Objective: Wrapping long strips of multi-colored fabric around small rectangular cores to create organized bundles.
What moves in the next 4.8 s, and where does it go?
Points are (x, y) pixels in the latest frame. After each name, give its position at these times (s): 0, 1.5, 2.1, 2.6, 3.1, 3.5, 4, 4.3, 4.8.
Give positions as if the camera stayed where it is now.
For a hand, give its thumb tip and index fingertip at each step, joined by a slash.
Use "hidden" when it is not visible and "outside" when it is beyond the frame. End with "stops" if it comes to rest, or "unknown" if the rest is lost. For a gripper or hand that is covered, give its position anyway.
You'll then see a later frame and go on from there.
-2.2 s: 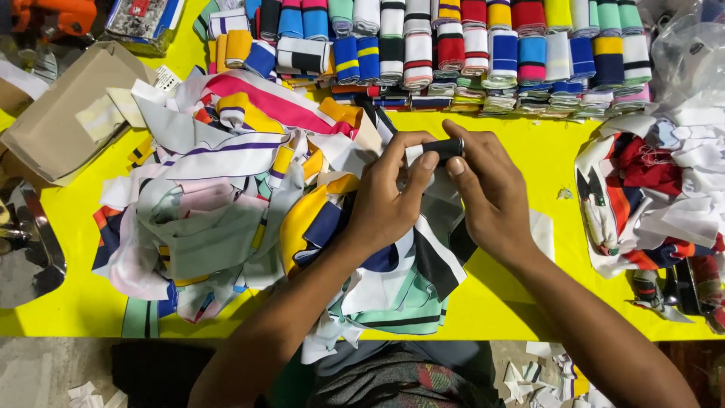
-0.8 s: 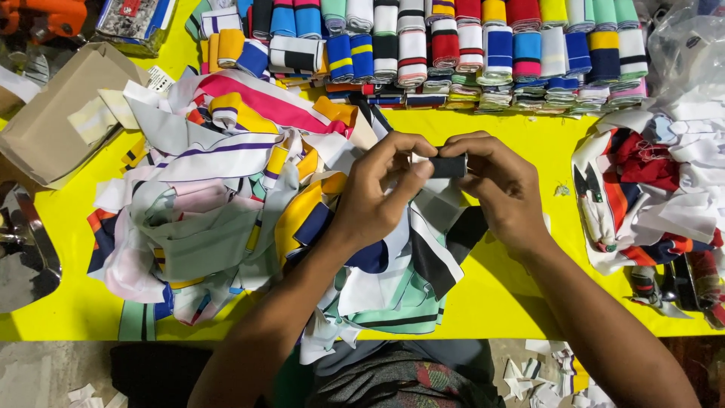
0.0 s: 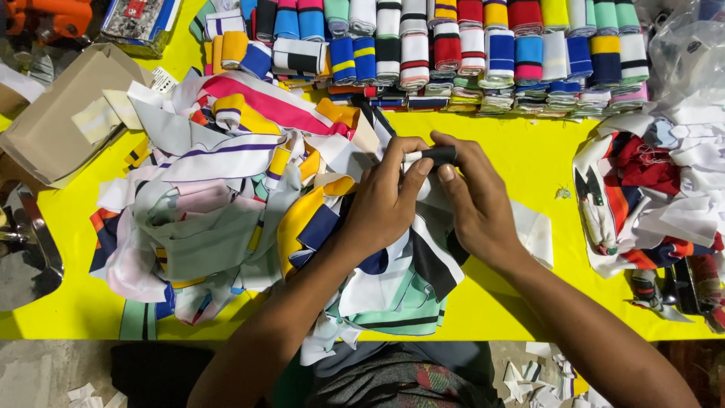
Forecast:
black and white fabric strip roll: (432, 155) (431, 165) (440, 158) (438, 157) (443, 156) (517, 103) (656, 19) (680, 9) (606, 24)
left hand: (423, 165)/(426, 151) (439, 175)/(429, 155) (427, 167)/(427, 152) (428, 167)/(429, 142) (432, 172)/(428, 155) (451, 198)/(450, 188) (449, 196)/(464, 162) (439, 195)/(455, 164) (425, 228)/(438, 202)
right hand: (449, 169)/(434, 139) (446, 174)/(433, 142) (453, 168)/(443, 145) (459, 171)/(450, 135) (454, 166)/(447, 148) (528, 110)/(531, 95) (668, 46)/(661, 16) (716, 28)/(680, 13) (627, 41)/(653, 19)

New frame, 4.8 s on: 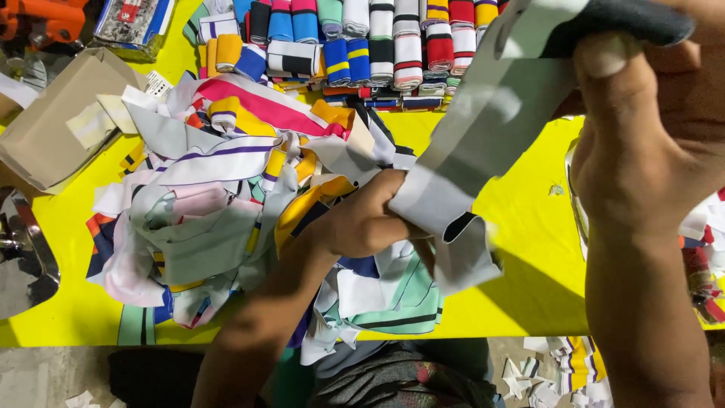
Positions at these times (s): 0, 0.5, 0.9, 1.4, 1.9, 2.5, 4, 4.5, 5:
black and white fabric strip roll: (589, 27) (496, 97) (440, 149) (430, 164) (422, 162) (415, 154) (424, 151) stops
left hand: (420, 229)/(432, 202) (441, 206)/(413, 90) (422, 165)/(425, 143) (397, 157)/(418, 144) (416, 169)/(418, 157) (409, 154)/(413, 141) (419, 163)/(417, 136) (418, 165)/(416, 145) (412, 162)/(416, 146)
right hand: (609, 43)/(633, 22) (506, 108)/(510, 90) (454, 157)/(444, 140) (465, 163)/(448, 145) (506, 183)/(498, 156) (452, 175)/(465, 110) (441, 168)/(429, 150) stops

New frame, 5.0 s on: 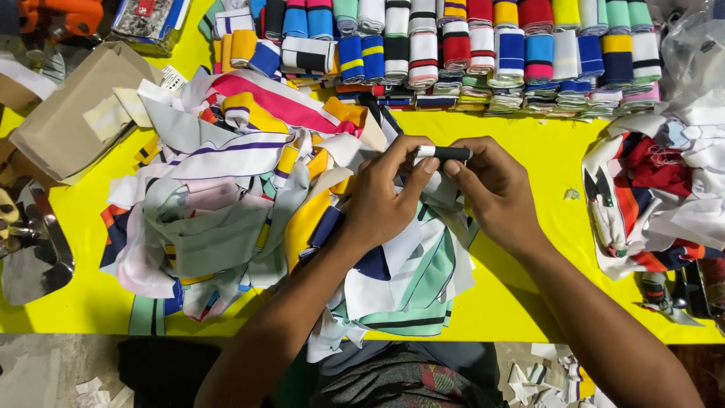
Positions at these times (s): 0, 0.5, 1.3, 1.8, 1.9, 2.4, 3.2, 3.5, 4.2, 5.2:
left hand: (427, 164)/(431, 147) (423, 161)/(433, 144) (430, 164)/(428, 146) (423, 166)/(432, 148) (411, 161)/(429, 149) (439, 175)/(430, 129) (443, 179)/(437, 148) (434, 167)/(427, 137) (442, 175)/(435, 140) (436, 167)/(432, 146)
right hand: (453, 171)/(445, 152) (460, 165)/(457, 142) (450, 170)/(441, 148) (462, 165)/(452, 142) (464, 167)/(453, 146) (454, 167)/(443, 143) (465, 168)/(455, 145) (461, 169)/(453, 138) (464, 168)/(455, 149) (465, 168)/(457, 144)

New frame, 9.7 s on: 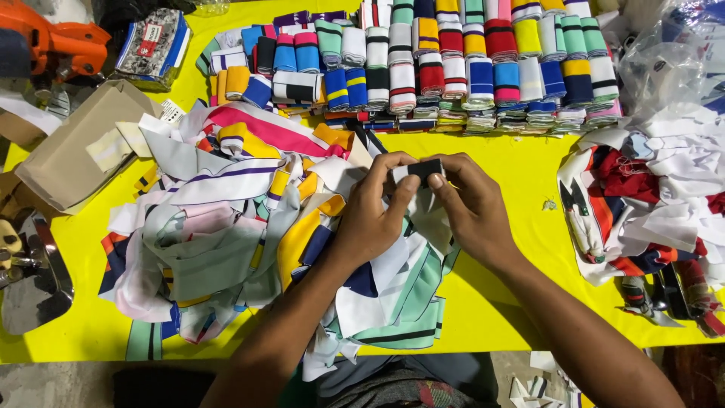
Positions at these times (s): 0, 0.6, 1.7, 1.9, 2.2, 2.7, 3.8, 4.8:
black and white fabric strip roll: (418, 172) (427, 173) (424, 175) (417, 174) (411, 179) (420, 170) (417, 171) (467, 127)
left hand: (411, 181)/(411, 162) (417, 190)/(413, 163) (418, 191)/(412, 159) (413, 186)/(406, 155) (424, 196)/(410, 152) (414, 182)/(410, 165) (412, 183)/(411, 166) (434, 193)/(425, 180)
right hand: (438, 180)/(426, 153) (443, 184)/(435, 159) (443, 183)/(432, 160) (439, 186)/(430, 152) (431, 188)/(421, 161) (438, 187)/(428, 157) (435, 189)/(426, 154) (473, 132)/(470, 101)

